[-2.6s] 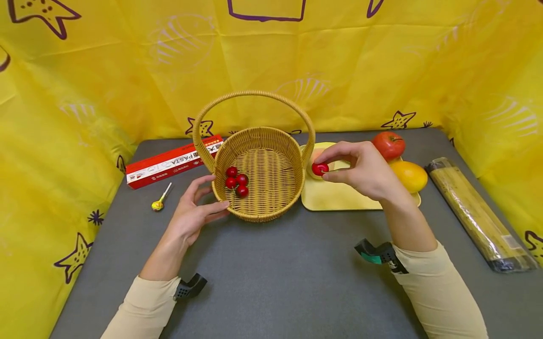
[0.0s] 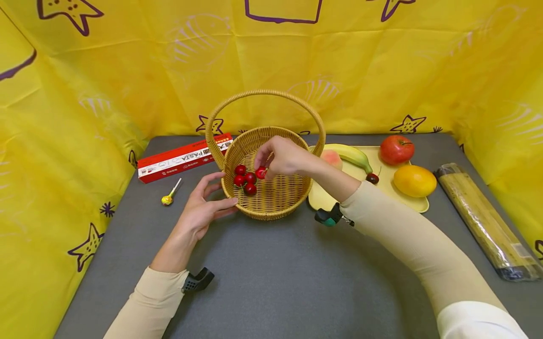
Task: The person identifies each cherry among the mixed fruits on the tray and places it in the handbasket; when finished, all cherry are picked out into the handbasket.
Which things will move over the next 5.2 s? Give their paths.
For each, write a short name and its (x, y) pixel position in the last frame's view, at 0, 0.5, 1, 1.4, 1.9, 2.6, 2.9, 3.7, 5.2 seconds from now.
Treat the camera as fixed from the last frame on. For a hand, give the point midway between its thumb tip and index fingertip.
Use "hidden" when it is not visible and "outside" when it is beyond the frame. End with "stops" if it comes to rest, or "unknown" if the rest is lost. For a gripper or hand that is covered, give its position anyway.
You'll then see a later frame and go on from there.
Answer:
bright red cherry: (261, 172) (257, 168) (255, 163) (254, 162) (254, 164) (257, 167) (257, 169) (264, 165) (264, 165)
right hand: (259, 175) (255, 170) (253, 164) (252, 163) (252, 164) (253, 166) (251, 166) (253, 164) (264, 167)

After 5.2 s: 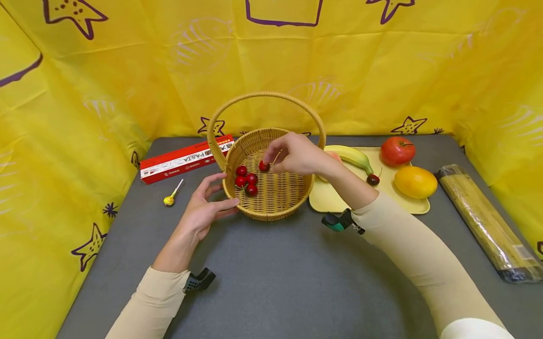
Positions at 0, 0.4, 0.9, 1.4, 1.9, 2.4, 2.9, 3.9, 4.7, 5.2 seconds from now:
right hand: (265, 168) (279, 168) (306, 172) (331, 171) (351, 167) (364, 167) (369, 168) (371, 175) (367, 180) (365, 183)

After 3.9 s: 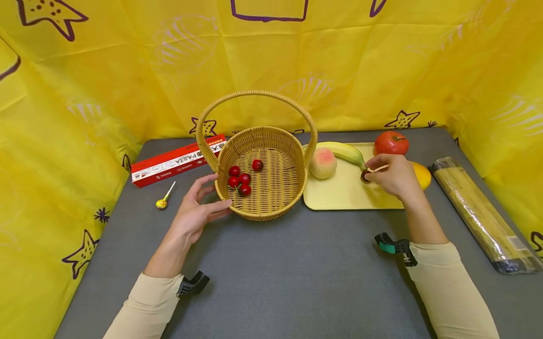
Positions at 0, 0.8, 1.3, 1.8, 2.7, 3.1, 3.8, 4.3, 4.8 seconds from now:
dark red cherry: (366, 176) (361, 176) (359, 178) (360, 178) (357, 178) (356, 176) (353, 172) (350, 170) (345, 170)
right hand: (365, 171) (360, 177) (358, 180) (359, 180) (354, 179) (354, 178) (350, 174) (348, 171) (344, 172)

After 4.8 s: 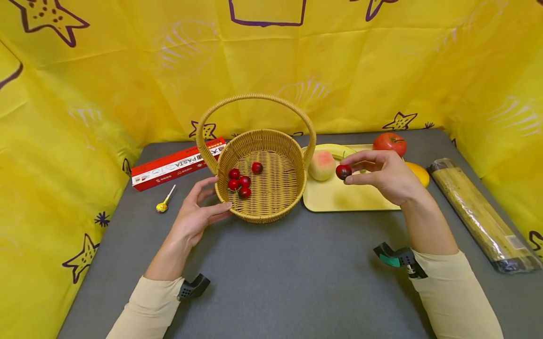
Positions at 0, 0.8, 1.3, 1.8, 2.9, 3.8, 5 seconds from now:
dark red cherry: (344, 171) (314, 174) (300, 172) (281, 167) (255, 154) (249, 149) (246, 162)
right hand: (342, 173) (313, 175) (298, 174) (279, 169) (251, 156) (245, 149) (242, 162)

